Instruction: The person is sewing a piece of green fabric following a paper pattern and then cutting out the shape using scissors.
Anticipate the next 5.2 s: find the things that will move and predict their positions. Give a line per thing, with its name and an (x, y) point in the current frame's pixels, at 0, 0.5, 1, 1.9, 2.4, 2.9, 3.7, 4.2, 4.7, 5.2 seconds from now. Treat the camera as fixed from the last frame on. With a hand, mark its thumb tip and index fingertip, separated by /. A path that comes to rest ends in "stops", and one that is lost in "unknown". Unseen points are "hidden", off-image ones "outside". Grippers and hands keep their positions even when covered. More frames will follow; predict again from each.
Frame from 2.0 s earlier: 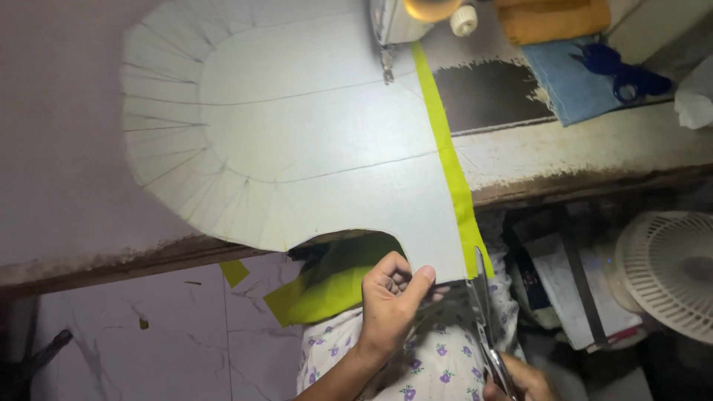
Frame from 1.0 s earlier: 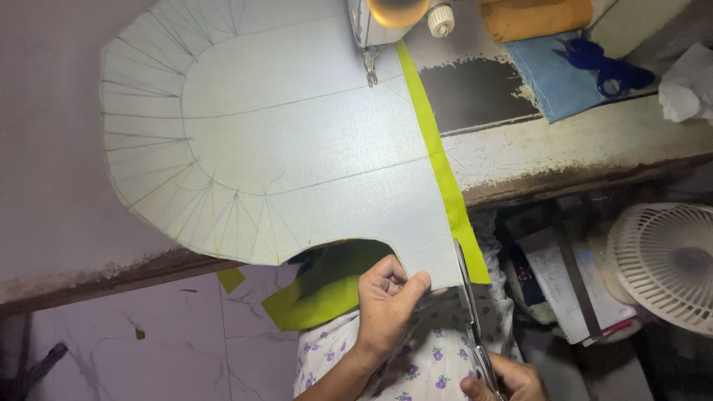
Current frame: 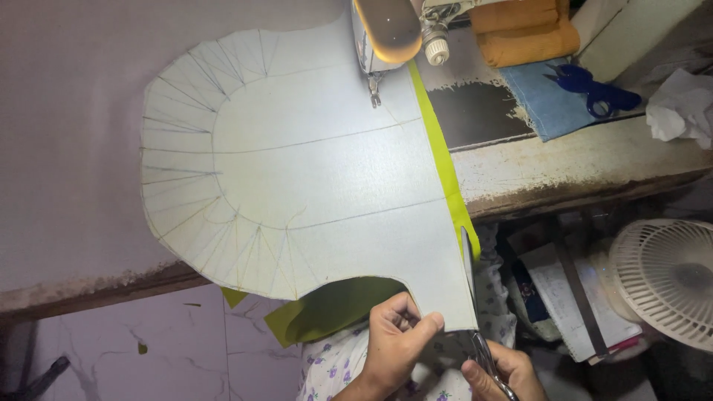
white paper pattern sewn to green fabric: (312, 173) (312, 174) (321, 189) (322, 191) (322, 198) (322, 202) (321, 229) (318, 235) (320, 248) (325, 257)
large metal scissors: (476, 317) (470, 323) (476, 324) (477, 324) (476, 317) (478, 316) (481, 315) (477, 324) (473, 311) (474, 302)
left hand: (440, 314)/(419, 330) (424, 278)/(403, 305) (432, 287)/(435, 305) (435, 292)/(417, 325) (435, 301)/(424, 327) (438, 379)/(420, 384) (400, 321)/(426, 289) (408, 330)/(425, 294) (445, 386)/(428, 314) (431, 354)/(432, 327)
right hand: (463, 364)/(446, 351) (456, 366)/(448, 359) (458, 363)/(447, 340) (453, 369)/(445, 353) (452, 361)/(446, 323) (450, 369)/(447, 339) (470, 353)/(459, 321) (462, 368)/(459, 333) (450, 364)/(442, 327) (450, 341)/(437, 321)

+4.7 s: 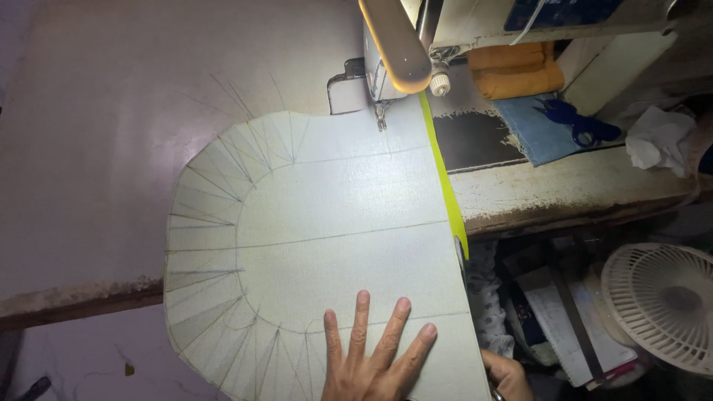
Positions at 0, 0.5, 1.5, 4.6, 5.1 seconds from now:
white paper pattern sewn to green fabric: (332, 262) (335, 271) (337, 282) (364, 272) (367, 270)
large metal scissors: (475, 329) (475, 320) (478, 321) (493, 307) (491, 277)
left hand: (450, 398)/(434, 326) (435, 368)/(437, 339) outside/(443, 365) (459, 150)/(436, 107) (460, 148)/(437, 106)
right hand: (453, 381)/(444, 345) (452, 359)/(439, 339) (458, 369)/(450, 343) (485, 355)/(488, 333) (472, 306)/(460, 305)

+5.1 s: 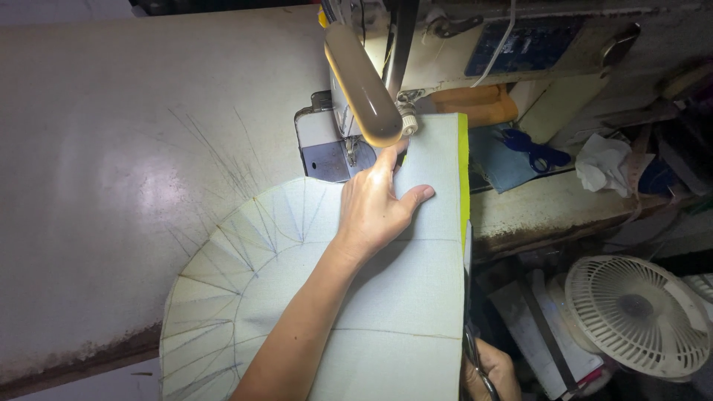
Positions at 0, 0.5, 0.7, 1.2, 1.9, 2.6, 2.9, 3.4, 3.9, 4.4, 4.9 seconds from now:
white paper pattern sewn to green fabric: (343, 321) (340, 324) (340, 324) (347, 311) (348, 308) (351, 309) (349, 306) (349, 308) (351, 308) (351, 307) (345, 334)
large metal scissors: (467, 312) (466, 320) (466, 305) (468, 290) (467, 269) (470, 249) (470, 228) (472, 220) (473, 213) (472, 210) (500, 184)
left hand: (429, 190)/(404, 147) (431, 193)/(404, 151) (431, 193)/(403, 151) (433, 192)/(405, 151) (433, 194)/(406, 150) (434, 195)/(408, 149) (433, 195)/(409, 148) (434, 196)/(410, 152) (435, 196)/(410, 150) (432, 195)/(409, 152) (415, 216)/(400, 162)
right hand: (451, 345)/(439, 343) (475, 372)/(454, 357) (445, 343)/(437, 328) (440, 330)/(438, 323) (445, 304)/(451, 315) (444, 284)/(443, 288) (448, 263)/(458, 279) (447, 253)/(452, 267) (447, 251)/(449, 258) (448, 249)/(449, 254) (483, 213)/(502, 233)

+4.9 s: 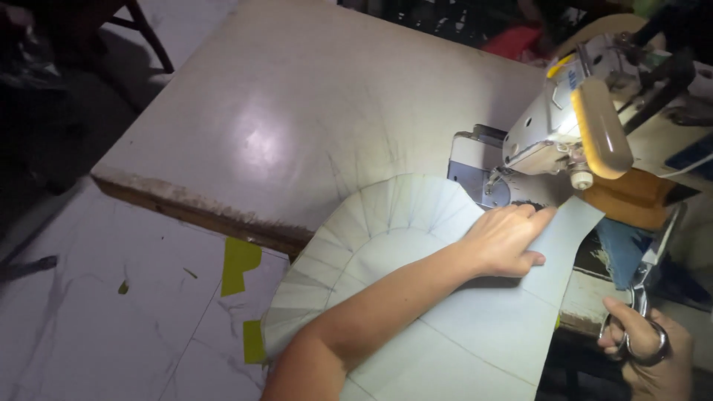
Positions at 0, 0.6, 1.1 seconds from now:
white paper pattern sewn to green fabric: (418, 323) (357, 313) outside
left hand: (541, 261)/(551, 209) (445, 229)/(457, 198) outside

